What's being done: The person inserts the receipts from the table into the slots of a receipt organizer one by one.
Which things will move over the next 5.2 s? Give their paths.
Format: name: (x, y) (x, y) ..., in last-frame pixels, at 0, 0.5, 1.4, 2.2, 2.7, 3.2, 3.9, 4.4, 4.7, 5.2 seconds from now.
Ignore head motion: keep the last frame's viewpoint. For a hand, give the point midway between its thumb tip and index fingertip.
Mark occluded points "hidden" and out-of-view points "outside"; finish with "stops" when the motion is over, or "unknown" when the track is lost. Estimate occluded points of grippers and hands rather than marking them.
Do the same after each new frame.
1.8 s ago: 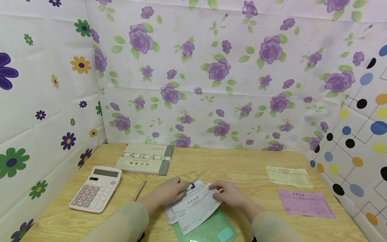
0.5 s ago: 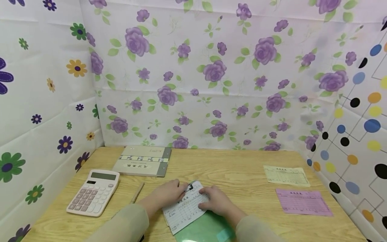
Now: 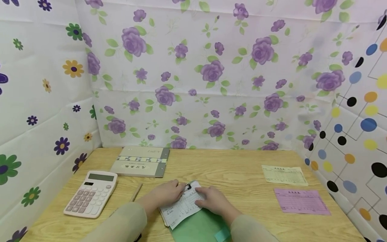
right hand: (193, 194) (193, 194) (192, 192) (192, 193) (191, 192) (191, 191) (194, 192) (212, 194) (234, 195) (275, 192)

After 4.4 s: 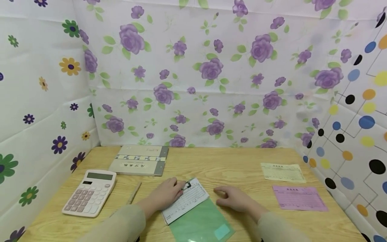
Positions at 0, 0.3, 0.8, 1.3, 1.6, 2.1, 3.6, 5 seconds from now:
pink receipt: (299, 198) (299, 198) (300, 198) (294, 199) (287, 199) (285, 199) (285, 200) (267, 191)
right hand: (212, 193) (234, 193) (274, 190) (286, 195) (279, 195) (286, 192) (293, 194) (274, 182)

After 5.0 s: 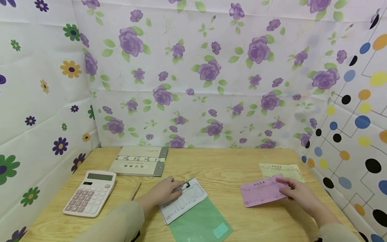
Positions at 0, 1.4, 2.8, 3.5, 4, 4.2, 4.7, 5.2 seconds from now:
pink receipt: (265, 191) (206, 200) (184, 209) (181, 205) (180, 203) (180, 203) (185, 203) (185, 203)
right hand: (272, 182) (215, 185) (192, 193) (190, 192) (189, 190) (189, 189) (202, 188) (231, 184)

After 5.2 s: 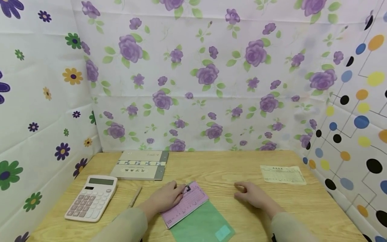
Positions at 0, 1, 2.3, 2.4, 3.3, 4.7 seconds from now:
pale yellow receipt: (283, 175) (281, 175) (263, 186) (263, 186) (263, 186) (261, 182)
right hand: (231, 186) (266, 183) (261, 184) (266, 184) (272, 185) (272, 180)

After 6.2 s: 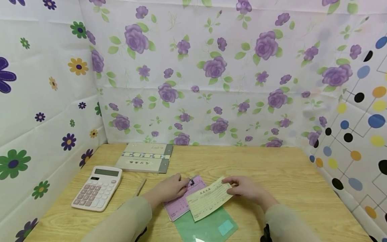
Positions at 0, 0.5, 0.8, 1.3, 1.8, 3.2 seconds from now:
pale yellow receipt: (210, 198) (194, 207) (188, 205) (188, 206) (185, 205) (187, 200)
right hand: (221, 185) (205, 188) (199, 188) (197, 188) (195, 189) (200, 189)

